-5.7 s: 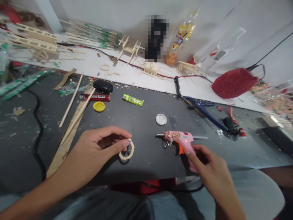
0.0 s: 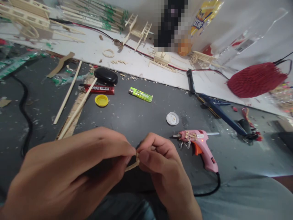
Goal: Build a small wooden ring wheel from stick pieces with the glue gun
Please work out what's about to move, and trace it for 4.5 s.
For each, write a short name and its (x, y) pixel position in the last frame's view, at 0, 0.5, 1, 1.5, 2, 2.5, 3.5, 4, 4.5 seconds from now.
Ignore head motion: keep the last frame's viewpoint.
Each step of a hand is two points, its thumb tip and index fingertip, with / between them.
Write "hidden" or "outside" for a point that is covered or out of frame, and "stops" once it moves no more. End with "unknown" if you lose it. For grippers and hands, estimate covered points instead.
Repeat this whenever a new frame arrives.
small wooden ring: (130, 161) (131, 157) (134, 154) (134, 155) (133, 154) (132, 153) (132, 151) (128, 147) (131, 159)
tiny wooden stick segment: (140, 149) (137, 147) (136, 146) (135, 147) (135, 146) (134, 145) (134, 143) hidden hidden
left hand: (116, 151)/(127, 157) (116, 152)/(122, 156) (122, 148)/(125, 149) (124, 150)/(130, 150) (123, 149)/(131, 150) (128, 145)/(125, 146) (132, 145)/(129, 142) (125, 138)/(123, 134) (130, 149)/(129, 147)
right hand: (131, 150)/(139, 158) (134, 147)/(135, 150) (127, 161)/(137, 146) (131, 156)/(136, 155) (130, 153)/(133, 149) (131, 152)/(135, 147) (131, 150)/(136, 148) (152, 160)/(163, 138) (151, 161)/(160, 179)

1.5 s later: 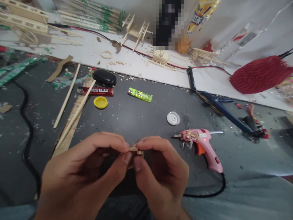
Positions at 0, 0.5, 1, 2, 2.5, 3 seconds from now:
small wooden ring: (133, 157) (132, 156) (131, 155) (131, 153) (127, 149) (130, 162)
left hand: (123, 152)/(128, 152) (123, 151)/(129, 152) (126, 147)/(124, 149) (131, 146)/(128, 144) (124, 140)/(121, 135) (129, 151)/(127, 149)
right hand: (130, 158)/(134, 158) (129, 156)/(131, 151) (130, 154)/(133, 149) (130, 152)/(135, 150) (153, 162)/(163, 139) (151, 163)/(160, 182)

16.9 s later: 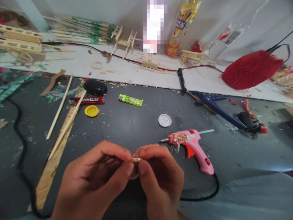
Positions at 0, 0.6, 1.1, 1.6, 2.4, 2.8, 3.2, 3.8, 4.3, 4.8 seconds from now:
left hand: (135, 159)/(128, 161) (125, 161)/(130, 166) (128, 158)/(132, 161) (128, 157)/(131, 163) (128, 158)/(130, 165) (127, 158)/(131, 163) (132, 159)/(131, 160) (136, 165)/(127, 161) (129, 159)/(132, 162) (127, 158)/(132, 164)
right hand: (135, 160)/(138, 161) (134, 161)/(137, 161) (135, 160)/(137, 161) (135, 159)/(137, 161) (135, 158)/(137, 160) (136, 157)/(139, 159) (147, 163)/(142, 153) (135, 157)/(134, 157) (132, 160)/(133, 159) (132, 161)/(134, 160)

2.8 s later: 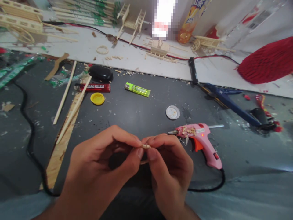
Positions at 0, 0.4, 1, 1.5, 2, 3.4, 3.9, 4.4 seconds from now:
left hand: (135, 147)/(141, 152) (141, 148)/(141, 149) (146, 154)/(137, 149) (138, 147)/(142, 151) stops
right hand: (146, 146)/(150, 148) (159, 152)/(153, 142) (145, 146)/(145, 146) (141, 149)/(145, 148) (141, 150)/(145, 149) (141, 149)/(143, 150) (142, 149)/(145, 150) (144, 149)/(144, 151)

